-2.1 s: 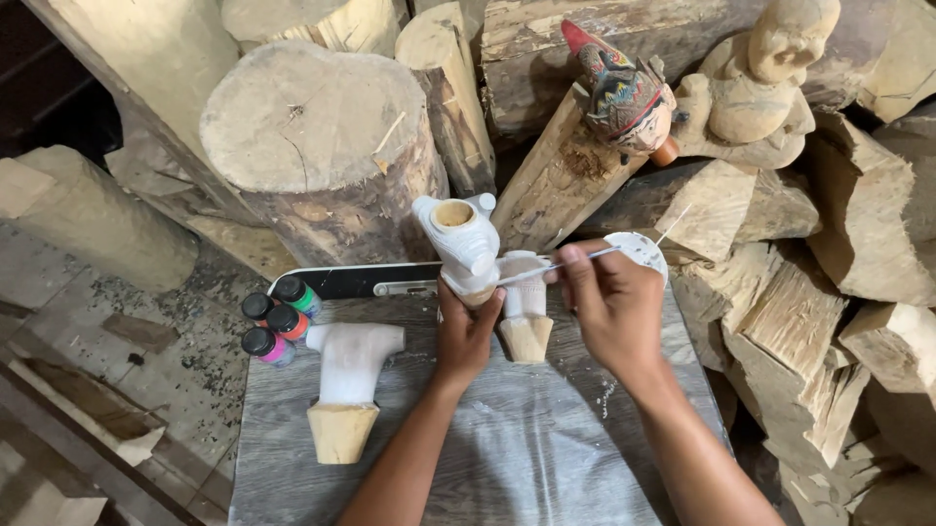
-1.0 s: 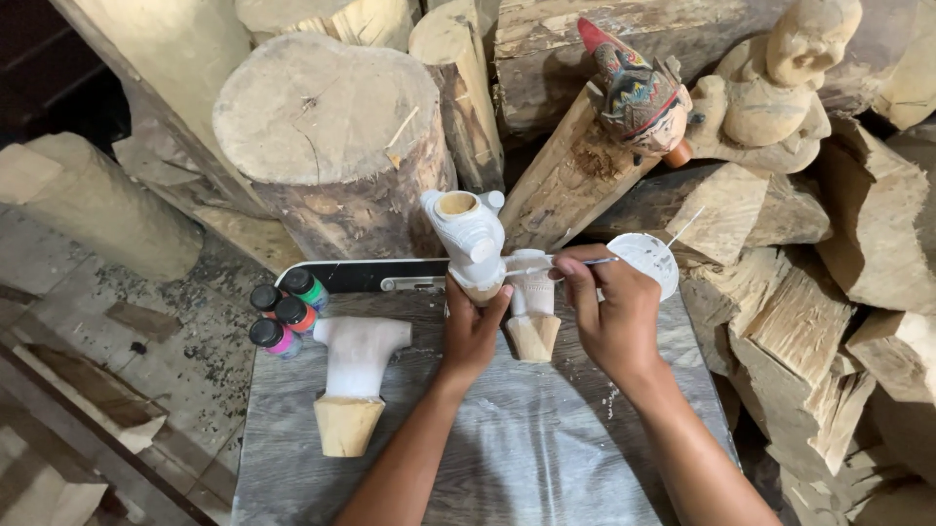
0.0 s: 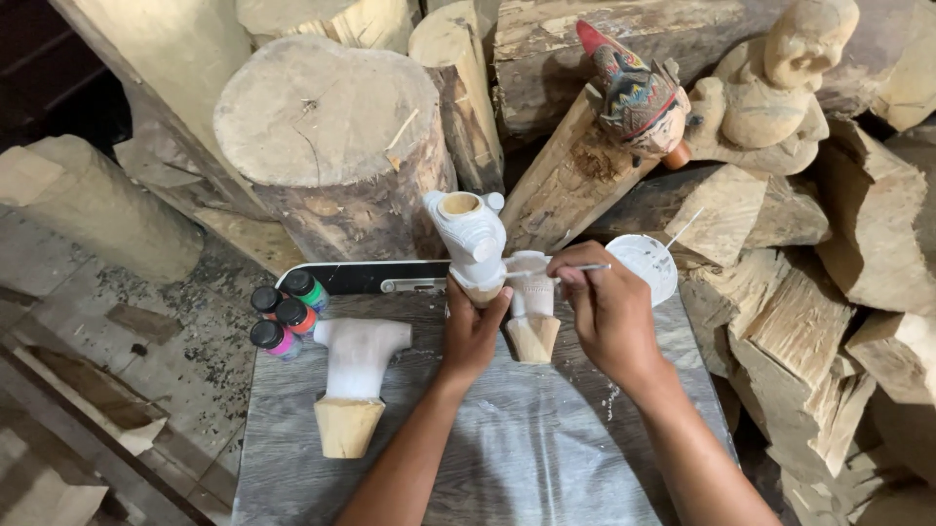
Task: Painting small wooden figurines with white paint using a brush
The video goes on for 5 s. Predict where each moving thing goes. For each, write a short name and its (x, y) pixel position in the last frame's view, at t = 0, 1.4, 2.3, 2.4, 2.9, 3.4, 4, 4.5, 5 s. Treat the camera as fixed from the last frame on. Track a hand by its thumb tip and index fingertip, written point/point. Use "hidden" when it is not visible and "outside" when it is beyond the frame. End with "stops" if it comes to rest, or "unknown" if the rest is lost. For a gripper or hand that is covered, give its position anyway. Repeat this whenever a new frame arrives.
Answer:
thin paintbrush: (556, 270) (546, 280) (562, 262) (563, 262) (585, 252) (541, 283) (527, 296) (553, 281) (548, 279)
left hand: (504, 289)/(470, 260) (508, 289)/(471, 261) (511, 309)/(488, 263) (511, 311)/(492, 271) (512, 314)/(481, 257) (507, 295)/(465, 264) (507, 288)/(458, 256) (501, 289)/(468, 268) (502, 290)/(466, 265)
right hand: (567, 259)/(555, 280) (547, 274)/(535, 285) (575, 254)/(558, 268) (576, 254)/(560, 267) (599, 243)/(579, 254) (549, 278)/(535, 285) (516, 295)/(511, 293) (550, 275)/(538, 281) (546, 274)/(536, 281)

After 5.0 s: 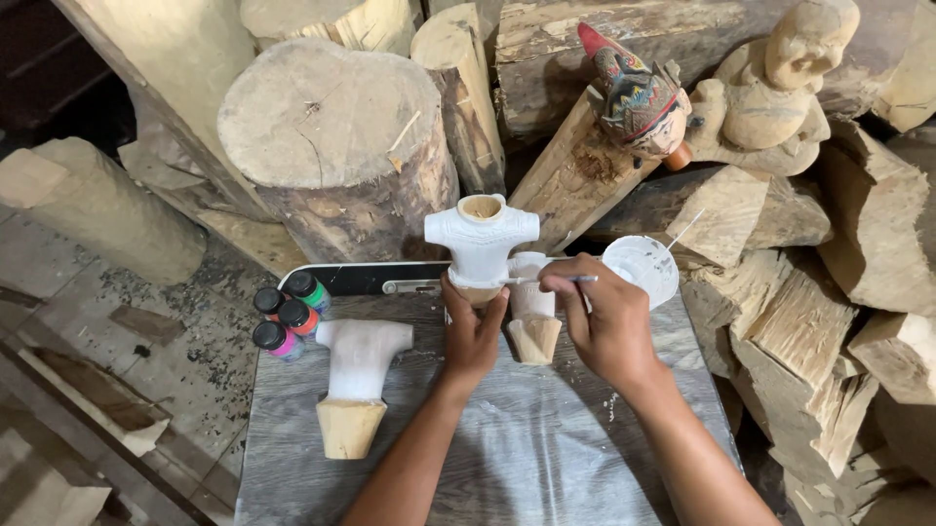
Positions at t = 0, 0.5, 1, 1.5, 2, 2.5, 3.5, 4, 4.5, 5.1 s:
thin paintbrush: (550, 279) (566, 268) (548, 292) (521, 303) (537, 291) (547, 287) (545, 289) (545, 291) (519, 305) (514, 309)
right hand: (547, 274)/(538, 281) (573, 259)/(556, 269) (541, 290)/(530, 294) (513, 309)/(507, 307) (529, 292)/(518, 296) (543, 282)/(528, 290) (547, 285)/(530, 295) (542, 295)/(529, 304) (518, 316)/(504, 319) (514, 315)/(501, 319)

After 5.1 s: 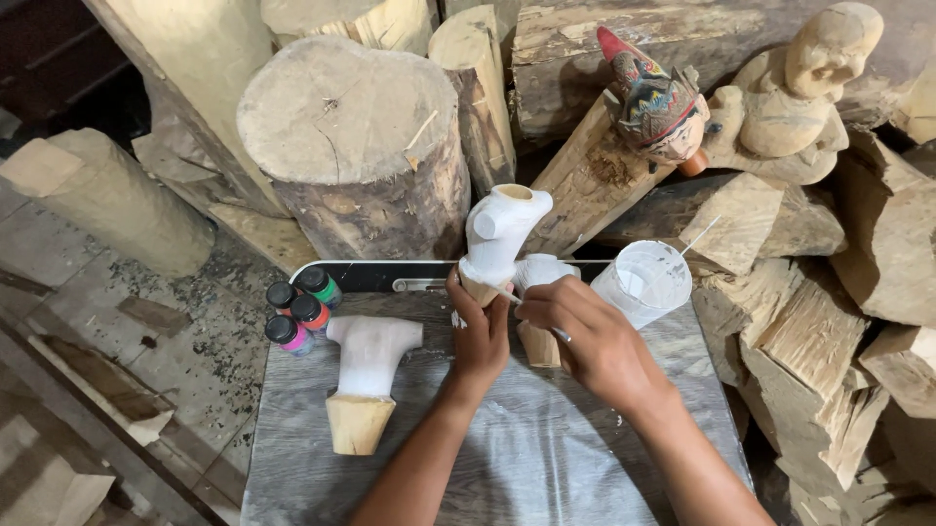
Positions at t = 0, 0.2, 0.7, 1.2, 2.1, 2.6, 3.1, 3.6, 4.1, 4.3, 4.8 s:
thin paintbrush: (529, 310) (535, 313) (538, 305) (579, 286) (536, 283) (536, 287) (532, 287) (535, 284) (531, 284) (536, 271) (582, 265)
left hand: (506, 291)/(464, 261) (505, 291)/(462, 263) (502, 289)/(462, 259) (506, 290)/(467, 266) (513, 288)/(482, 265) (524, 279)/(476, 261) (510, 274)/(459, 262) (507, 274)/(455, 261) (506, 275)/(456, 259) stops
right hand: (530, 316)/(515, 320) (537, 315)/(525, 321) (536, 312)/(522, 313) (577, 288)/(557, 283) (547, 294)/(525, 283) (545, 294)/(523, 284) (534, 297)/(518, 285) (534, 293)/(520, 285) (533, 293)/(517, 281) (544, 287)/(527, 272) (582, 274)/(576, 272)

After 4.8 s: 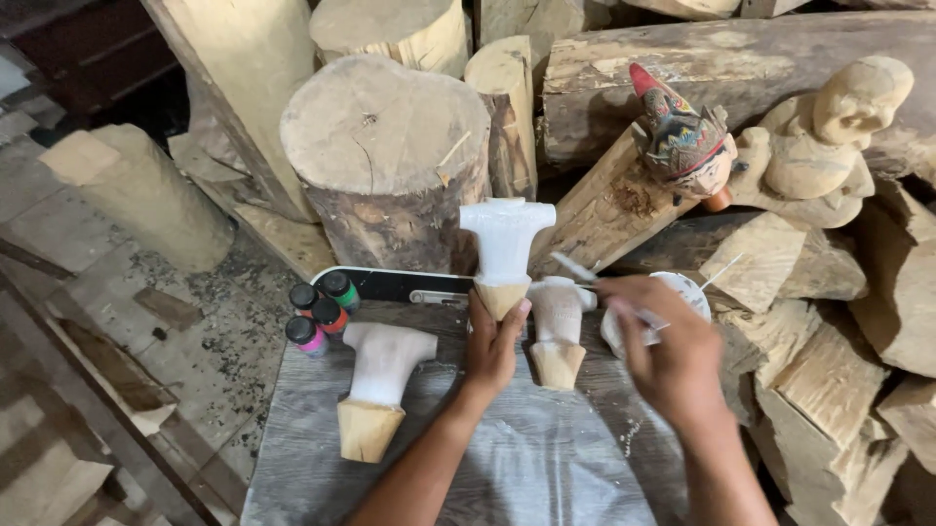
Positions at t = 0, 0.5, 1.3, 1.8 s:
thin paintbrush: (607, 289) (680, 287) (738, 276) (729, 282)
right hand: (607, 298)/(601, 296) (662, 292)/(690, 326) (743, 259)/(737, 277) (744, 265)/(740, 274)

